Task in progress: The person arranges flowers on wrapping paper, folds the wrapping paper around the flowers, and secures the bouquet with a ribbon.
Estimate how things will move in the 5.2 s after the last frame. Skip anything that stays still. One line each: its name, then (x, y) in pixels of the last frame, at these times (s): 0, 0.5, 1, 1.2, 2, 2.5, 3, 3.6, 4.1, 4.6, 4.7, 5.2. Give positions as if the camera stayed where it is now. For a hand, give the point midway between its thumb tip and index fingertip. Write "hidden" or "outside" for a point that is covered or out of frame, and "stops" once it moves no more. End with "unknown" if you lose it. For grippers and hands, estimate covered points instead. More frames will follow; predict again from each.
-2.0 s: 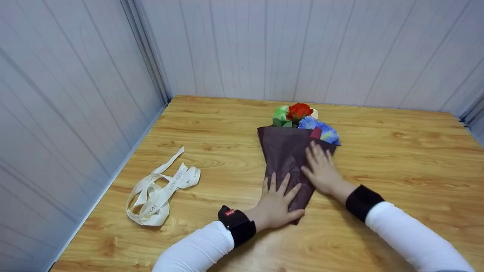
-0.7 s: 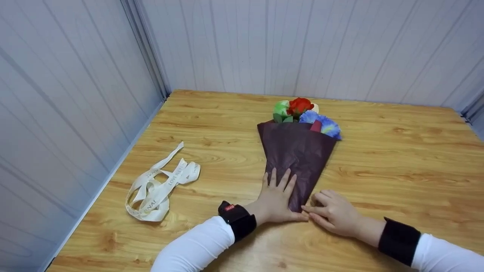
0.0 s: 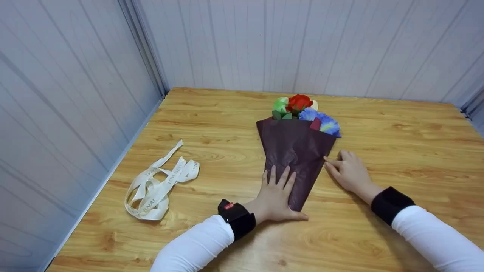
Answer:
flower bouquet in maroon wrapping paper: (295, 147) (295, 147) (295, 147) (295, 148) (295, 148) (296, 149) (296, 148) (296, 149) (296, 149) (299, 148) (301, 148) (317, 145)
right hand: (323, 160) (332, 142) (314, 150) (292, 173) (280, 189) (284, 197) (286, 201) (284, 197) (282, 195) (282, 193) (284, 192) (299, 186)

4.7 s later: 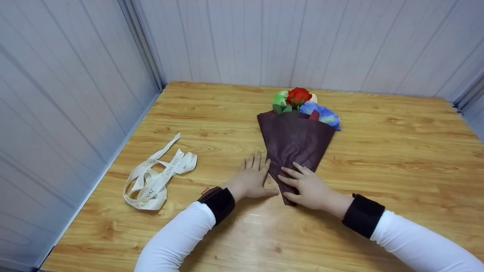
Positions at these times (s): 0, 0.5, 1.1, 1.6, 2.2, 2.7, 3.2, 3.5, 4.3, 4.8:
flower bouquet in maroon wrapping paper: (296, 141) (311, 138) (353, 133) (367, 130) (370, 128) stops
right hand: (279, 183) (293, 178) (329, 169) (352, 166) (364, 158) (368, 159) (361, 160) (359, 156) (350, 146) (347, 149)

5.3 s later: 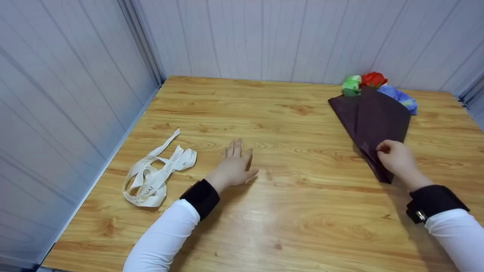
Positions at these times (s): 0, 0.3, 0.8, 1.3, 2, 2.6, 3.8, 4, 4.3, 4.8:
cream printed ribbon: (157, 174) (157, 174) (157, 174) (157, 174) (157, 174) (155, 169) (205, 178) (217, 179) (229, 186) (261, 180)
right hand: (375, 149) (374, 152) (376, 159) (375, 155) (362, 137) (326, 150) (279, 185) (272, 187) (275, 187) (321, 178)

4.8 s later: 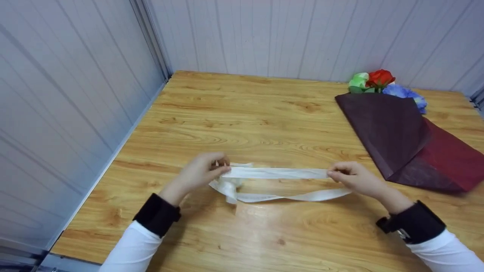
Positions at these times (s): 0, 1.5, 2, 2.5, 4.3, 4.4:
flower bouquet in maroon wrapping paper: (390, 126) (390, 126) (390, 126) (390, 126) (386, 123) (382, 121)
cream printed ribbon: (265, 175) (297, 186) (297, 192) stops
left hand: (229, 169) (156, 159) (149, 164) (179, 160) (229, 173) (229, 173)

